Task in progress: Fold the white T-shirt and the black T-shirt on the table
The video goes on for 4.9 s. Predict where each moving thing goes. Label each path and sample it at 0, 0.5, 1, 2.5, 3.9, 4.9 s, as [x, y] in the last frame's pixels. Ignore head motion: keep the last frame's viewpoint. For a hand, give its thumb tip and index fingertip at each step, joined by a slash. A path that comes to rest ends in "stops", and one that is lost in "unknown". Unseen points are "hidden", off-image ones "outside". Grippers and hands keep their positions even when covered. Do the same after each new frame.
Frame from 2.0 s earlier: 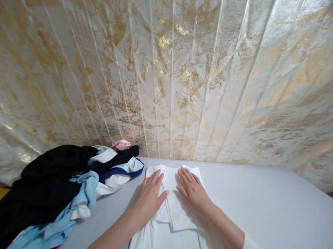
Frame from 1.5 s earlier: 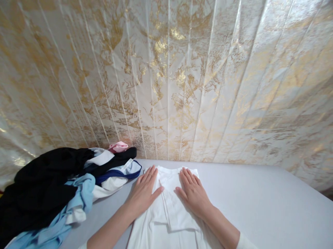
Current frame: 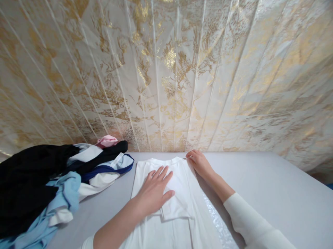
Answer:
white T-shirt: [171, 211] [162, 214] [166, 214] [164, 213] [167, 208] [168, 207]
left hand: [173, 192]/[173, 174] [156, 181]/[164, 170] [158, 214]/[164, 211] [142, 187]/[145, 172] [156, 172]/[160, 168] [163, 188]/[160, 167]
right hand: [190, 159]/[186, 159] [163, 202]/[159, 181] [174, 194]/[170, 190] [149, 215]/[144, 215] [176, 171]/[180, 158] [189, 162]/[184, 158]

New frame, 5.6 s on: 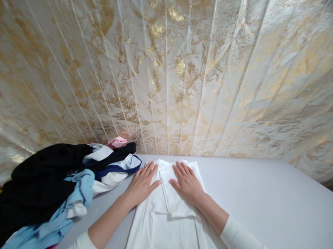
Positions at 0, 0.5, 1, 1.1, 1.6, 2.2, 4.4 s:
white T-shirt: [173, 209] [172, 208] [172, 207] [172, 206] [174, 207] [172, 210] [174, 242]

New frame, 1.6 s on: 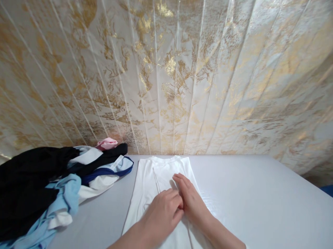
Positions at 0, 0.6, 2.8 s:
white T-shirt: [166, 207] [164, 211] [167, 244]
left hand: [178, 208]/[182, 211] [155, 219]/[157, 195] [169, 179]/[168, 168]
right hand: [180, 193]/[173, 179] [167, 205]/[163, 185] outside

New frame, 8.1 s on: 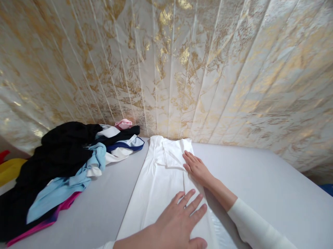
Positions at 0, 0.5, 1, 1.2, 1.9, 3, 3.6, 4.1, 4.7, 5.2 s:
white T-shirt: [166, 190] [167, 193] [166, 216] [165, 223] [163, 213] [167, 189] [171, 182] [169, 183] [167, 182] [168, 180]
left hand: [210, 248]/[207, 207] [200, 230]/[202, 207] [152, 220]/[154, 193] [150, 222]/[155, 197] [150, 194]/[151, 177] [154, 151]/[159, 150] [172, 151]/[170, 151] [166, 150]/[165, 151] [159, 150]/[165, 146] [180, 178]/[178, 159]
right hand: [185, 163]/[183, 154] [179, 163]/[178, 153] [176, 207]/[178, 183] [172, 223]/[168, 200] outside [201, 152]/[190, 149] [190, 146]/[186, 148] [187, 145]/[185, 147] [177, 155]/[173, 147] [173, 157]/[173, 148]

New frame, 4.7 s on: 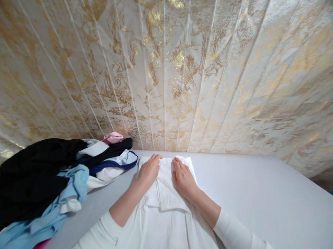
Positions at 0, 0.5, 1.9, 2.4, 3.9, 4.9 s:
left hand: [156, 166]/[162, 160] [182, 204]/[179, 177] [148, 155]/[150, 154] [145, 158]/[149, 160] [161, 172]/[161, 166] [160, 167]/[162, 162]
right hand: [177, 171]/[172, 161] [173, 173]/[172, 161] [180, 156]/[178, 156] [175, 158]/[172, 162] [175, 164]/[172, 165] [187, 166]/[179, 163]

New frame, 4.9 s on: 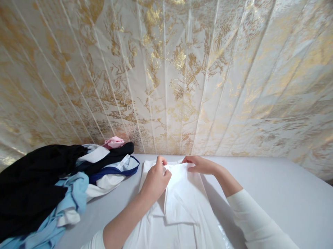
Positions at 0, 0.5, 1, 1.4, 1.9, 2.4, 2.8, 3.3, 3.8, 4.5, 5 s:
white T-shirt: [174, 212] [174, 212] [173, 214] [172, 212] [176, 230] outside [175, 238] [176, 241] [172, 243] outside outside
left hand: [163, 172]/[165, 166] [167, 181]/[174, 169] [173, 191]/[169, 172] [158, 192]/[160, 176] [164, 230]/[163, 200] [166, 237]/[171, 209] [186, 210]/[192, 213] [178, 221]/[187, 224] [151, 233]/[154, 208] unknown
right hand: [192, 170]/[183, 167] [190, 165]/[182, 161] [176, 169]/[179, 159] [176, 178]/[175, 165] [183, 192]/[179, 177] [203, 205]/[194, 184] [199, 225]/[193, 199] [196, 232]/[190, 202] [185, 239]/[187, 203] outside unknown

